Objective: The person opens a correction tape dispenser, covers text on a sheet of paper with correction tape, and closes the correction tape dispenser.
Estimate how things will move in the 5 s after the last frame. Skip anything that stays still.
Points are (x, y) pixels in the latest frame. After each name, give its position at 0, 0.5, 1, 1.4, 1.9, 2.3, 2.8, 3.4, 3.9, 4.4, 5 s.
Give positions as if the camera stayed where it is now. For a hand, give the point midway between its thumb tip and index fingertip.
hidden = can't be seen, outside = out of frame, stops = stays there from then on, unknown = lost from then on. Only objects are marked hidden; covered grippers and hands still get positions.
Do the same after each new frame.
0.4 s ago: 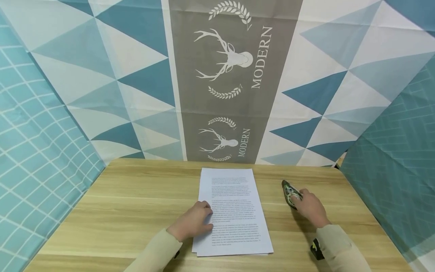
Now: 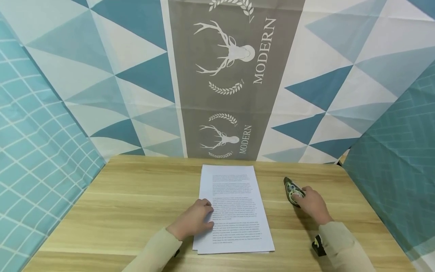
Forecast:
green and black correction tape dispenser: (294, 192) (294, 192) (294, 191) (290, 192) (287, 188) (281, 188) (272, 192) (259, 198) (247, 202) (242, 205) (242, 202)
small dark dispenser cap: (287, 181) (287, 180) (288, 179) (281, 179) (273, 177) (264, 180) (254, 185) (242, 193) (229, 200) (223, 203) (222, 200)
left hand: (208, 220) (209, 219) (208, 219) (209, 219) (209, 220) (209, 215) (209, 207) (210, 202) (217, 202) (223, 205) (221, 204)
right hand: (297, 194) (298, 193) (296, 193) (293, 192) (288, 187) (279, 186) (270, 190) (256, 196) (243, 201) (238, 203) (238, 200)

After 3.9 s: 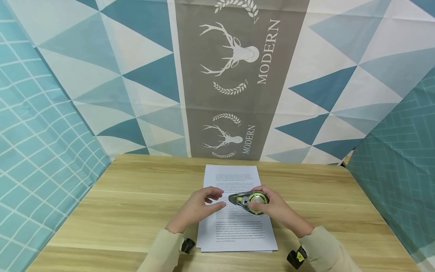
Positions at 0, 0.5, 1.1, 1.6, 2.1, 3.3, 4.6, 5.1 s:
green and black correction tape dispenser: (250, 201) (245, 204) (245, 201) (245, 202) (246, 202) (258, 202) (262, 205) (262, 205)
small dark dispenser cap: (232, 199) (226, 202) (225, 199) (225, 200) (222, 198) (181, 198) (165, 205) (163, 206)
left hand: (221, 201) (226, 204) (225, 202) (225, 203) (221, 202) (178, 199) (158, 208) (156, 207)
right hand: (247, 200) (242, 202) (241, 199) (241, 201) (242, 199) (257, 199) stops

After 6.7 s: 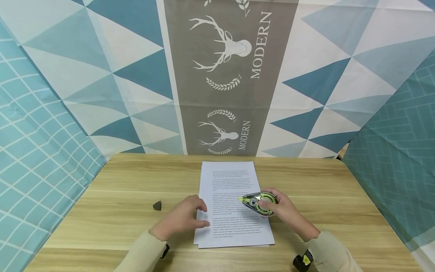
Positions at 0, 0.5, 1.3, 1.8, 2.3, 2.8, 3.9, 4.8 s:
green and black correction tape dispenser: (258, 202) (259, 203) (259, 204) (255, 209) (251, 214) (251, 216) (242, 219) (233, 221)
left hand: (202, 221) (211, 233) stops
right hand: (256, 199) (256, 200) (257, 201) (251, 208) (246, 217) (245, 218) (235, 223) (228, 225)

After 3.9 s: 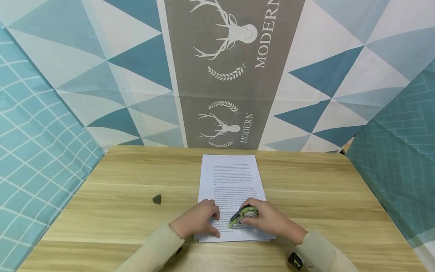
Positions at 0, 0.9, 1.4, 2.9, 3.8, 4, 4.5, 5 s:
green and black correction tape dispenser: (244, 215) (234, 217) (236, 216) (256, 216) (261, 215) (262, 216) (270, 212) (269, 201)
left hand: (213, 231) (214, 231) (214, 231) (214, 231) (214, 231) (214, 231) (214, 230) (213, 215)
right hand: (237, 219) (230, 221) (232, 220) (252, 220) (257, 218) (257, 219) (265, 216) (263, 204)

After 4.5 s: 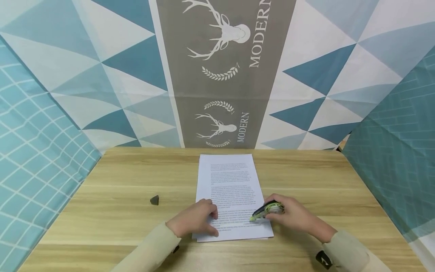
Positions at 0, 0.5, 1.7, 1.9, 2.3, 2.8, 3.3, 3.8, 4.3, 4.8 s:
green and black correction tape dispenser: (266, 210) (265, 200) (249, 191) (249, 193) (247, 194) (244, 196) (242, 196) (249, 195) (254, 195) (253, 195)
left hand: (212, 230) (210, 215) (208, 219) stops
right hand: (261, 214) (259, 203) (244, 194) (243, 196) (242, 198) (238, 200) (238, 200) (244, 199) (248, 199) (248, 199)

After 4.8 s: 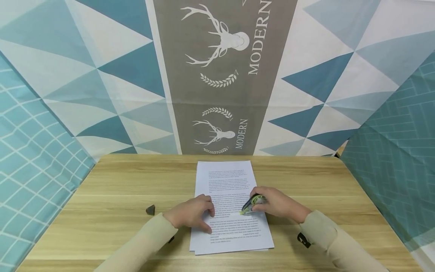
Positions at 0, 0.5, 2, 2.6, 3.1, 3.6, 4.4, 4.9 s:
green and black correction tape dispenser: (253, 203) (255, 203) (265, 210) (266, 211) (266, 212) (264, 212) (259, 211) (257, 211)
small dark dispenser cap: (151, 210) (151, 210) (151, 210) (150, 210) (153, 208) (162, 206) (188, 210) (192, 209)
left hand: (207, 227) (207, 228) (147, 215) (148, 213) (150, 211) (160, 209) (186, 215) (191, 213)
right hand: (248, 207) (250, 207) (261, 204) (263, 206) (262, 206) (261, 206) (254, 206) (252, 204)

